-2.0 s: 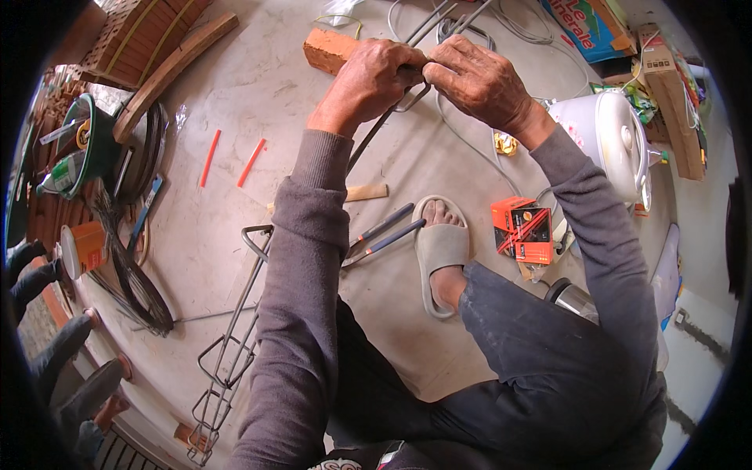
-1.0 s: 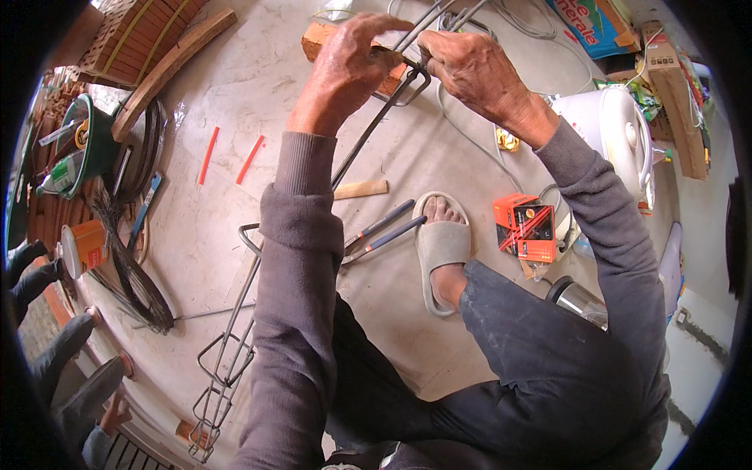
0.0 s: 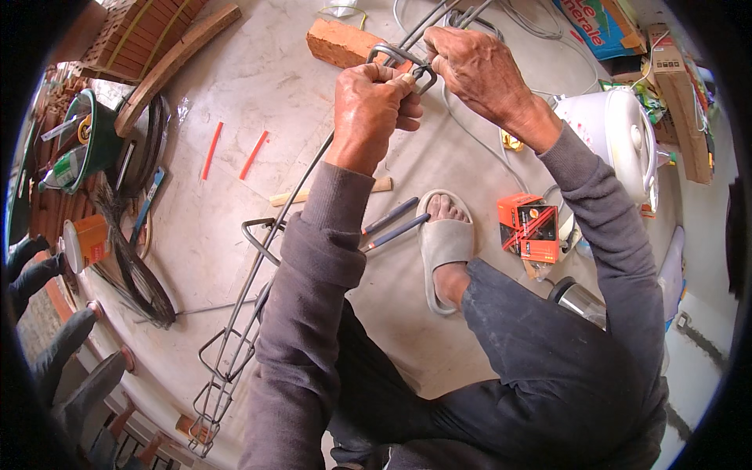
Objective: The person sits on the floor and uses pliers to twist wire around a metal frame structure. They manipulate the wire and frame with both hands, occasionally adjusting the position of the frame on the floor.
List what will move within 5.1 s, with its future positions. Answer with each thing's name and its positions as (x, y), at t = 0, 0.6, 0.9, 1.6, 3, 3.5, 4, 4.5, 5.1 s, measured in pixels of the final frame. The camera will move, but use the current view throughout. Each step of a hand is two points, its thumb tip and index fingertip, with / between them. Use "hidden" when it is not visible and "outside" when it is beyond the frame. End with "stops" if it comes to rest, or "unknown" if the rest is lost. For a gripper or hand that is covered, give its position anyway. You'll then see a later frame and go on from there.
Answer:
left hand: (412, 75)/(413, 85) (415, 80)/(417, 80) (411, 79)/(410, 86) (411, 79)/(415, 85) (423, 52)/(421, 73) (421, 59)/(417, 77) (425, 60)/(419, 77) (426, 56)/(416, 74) (426, 58)/(415, 68)
right hand: (435, 54)/(442, 52) (437, 54)/(444, 52) (438, 53)/(433, 48) (428, 70)/(421, 65) (430, 74)/(426, 68) (430, 67)/(433, 57) (430, 54)/(438, 54) (429, 52)/(437, 51) (399, 239)/(401, 233)

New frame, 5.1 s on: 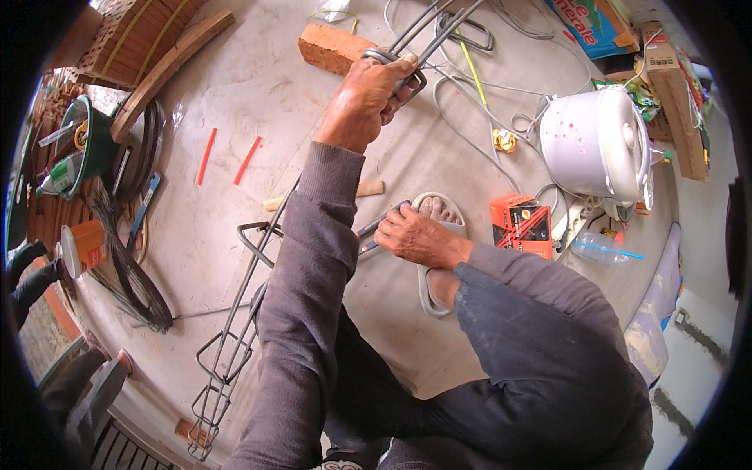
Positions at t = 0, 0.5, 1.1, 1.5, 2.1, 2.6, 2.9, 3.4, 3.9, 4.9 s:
blue-handled pincer pliers: (370, 237) (365, 241) (417, 229) (493, 144) (531, 91) (497, 67) (492, 62) (492, 67) (490, 62) (497, 61)
right hand: (391, 241)/(393, 236) (379, 229)/(377, 222) (464, 246)/(445, 244) (514, 204)/(469, 158) (585, 128)/(543, 65) (554, 87)/(498, 36) (555, 79)/(495, 29) (552, 83)/(499, 33) (553, 70)/(499, 21) (540, 55)/(530, 31)

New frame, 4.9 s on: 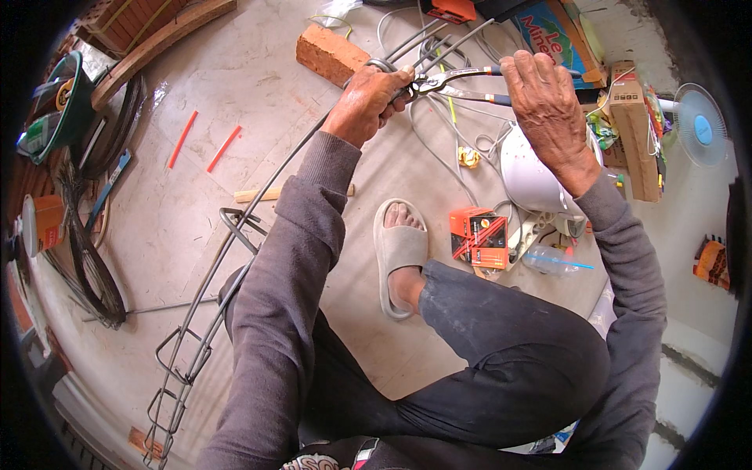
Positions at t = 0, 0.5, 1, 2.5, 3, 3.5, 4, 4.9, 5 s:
blue-handled pincer pliers: (486, 85) (488, 81) (487, 78) (484, 122) (478, 132) (488, 138) (489, 111) (484, 119) (481, 121)
left hand: (413, 70)/(401, 86) (410, 71)/(402, 91) (410, 68)/(403, 93) (414, 75)/(405, 90) (405, 85)/(393, 109) (473, 129)/(484, 111) (468, 109)/(473, 88) (406, 72)/(400, 98) (406, 71)/(400, 99)
right hand: (519, 84)/(514, 64) (516, 72)/(519, 67) (508, 68)/(518, 62) (515, 155)/(500, 153) (499, 160)/(482, 161) (506, 155)/(499, 168) (523, 113)/(521, 99) (527, 163)/(504, 148) (523, 167)/(501, 150)

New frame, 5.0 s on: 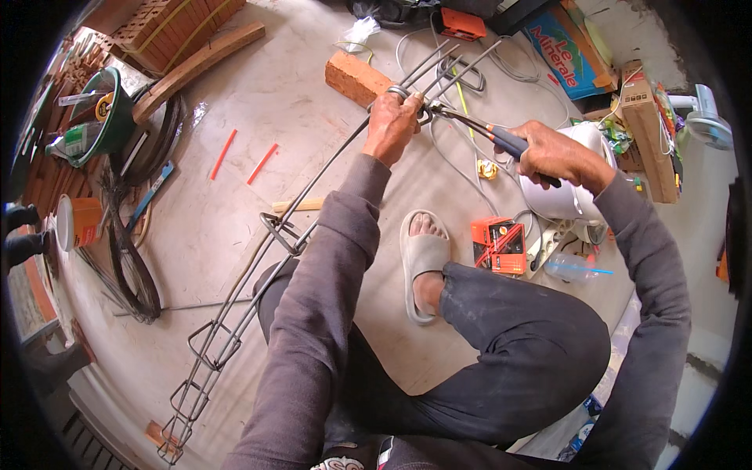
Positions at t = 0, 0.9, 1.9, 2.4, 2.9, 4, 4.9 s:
steel rebar cage frame: (283, 234) (260, 235) (254, 226) (258, 224) (259, 223) (266, 222) (265, 223)
blue-handled pincer pliers: (490, 133) (485, 123) (457, 83) (445, 58) (432, 50) (448, 55) (451, 68)
thin tie wire: (427, 109) (417, 92) (390, 79) hidden hidden (388, 78) (393, 81)
left hand: (422, 92)/(418, 116) (405, 80)/(405, 103) (382, 69)/(382, 87) (382, 66)/(384, 85) (382, 66)/(385, 86) (403, 100)/(377, 92) (396, 93)/(381, 95)
right hand: (530, 171)/(510, 158) (528, 162)/(525, 157) (508, 92)/(492, 87) (478, 49)/(476, 44) (459, 34)/(468, 24) (465, 50)/(470, 47) (473, 65)/(482, 59)

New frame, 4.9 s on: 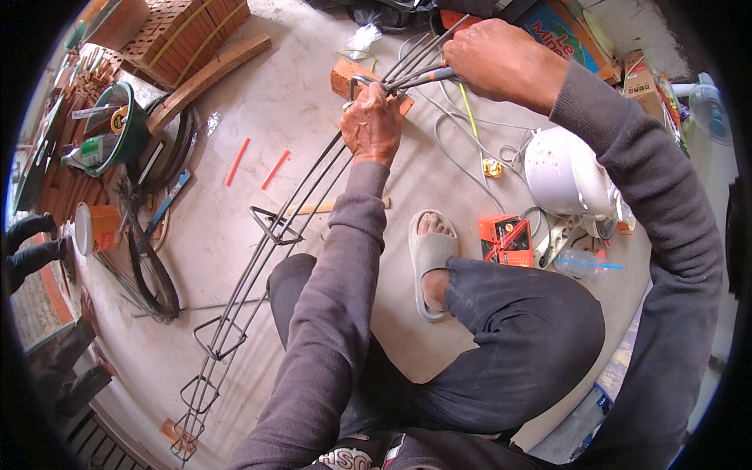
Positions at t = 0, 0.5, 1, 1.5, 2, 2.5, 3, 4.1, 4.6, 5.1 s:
blue-handled pincer pliers: (442, 72) (451, 82) (460, 95) (463, 105) (462, 108) (459, 106) (460, 113) (470, 85) (453, 83) (458, 92)
left hand: (395, 99)/(381, 101) (392, 101)/(382, 101) (394, 104)/(382, 100) (395, 105)/(383, 101) (396, 102)/(382, 103) (396, 104)/(379, 87) (396, 104)/(389, 84) (466, 91)/(469, 74) (400, 115)/(379, 100) (406, 103)/(389, 102)
right hand: (463, 66)/(472, 60) (496, 84)/(501, 90) (503, 112)/(495, 113) (498, 121)/(489, 125) (492, 124)/(482, 129) (497, 126)/(484, 128) (493, 137)/(479, 139) (490, 90)/(487, 74) (488, 74)/(489, 68) (514, 90)/(509, 93)

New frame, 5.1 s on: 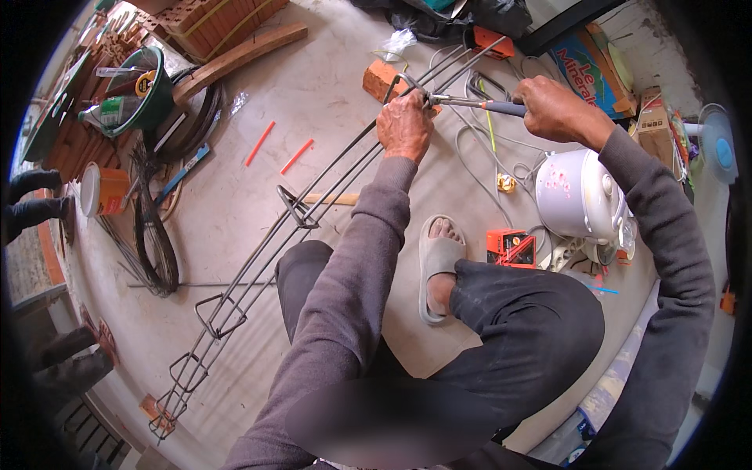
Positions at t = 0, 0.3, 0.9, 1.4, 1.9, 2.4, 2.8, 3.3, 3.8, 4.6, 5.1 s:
blue-handled pincer pliers: (488, 106) (488, 107) (496, 111) (505, 105) (489, 90) (485, 104) (488, 119) (498, 112) (499, 130) (489, 144) (483, 147)
left hand: (435, 109)/(420, 106) (435, 109)/(419, 106) (485, 130)/(482, 100) (492, 109)/(490, 89) (467, 102)/(464, 78) (414, 128)/(411, 113) (456, 128)/(459, 87) (490, 116)/(492, 100) (492, 127)/(501, 97) (490, 139)/(494, 129) (486, 154)/(494, 126)
right hand: (539, 111)/(534, 113) (539, 138)/(531, 133) (535, 131)/(526, 131) (528, 115)/(521, 92) (520, 84)/(516, 71) (531, 119)/(524, 108) (522, 143)/(517, 143) (520, 122)/(519, 106) (518, 146)/(517, 157) (512, 160)/(503, 164) (512, 185)/(493, 177)

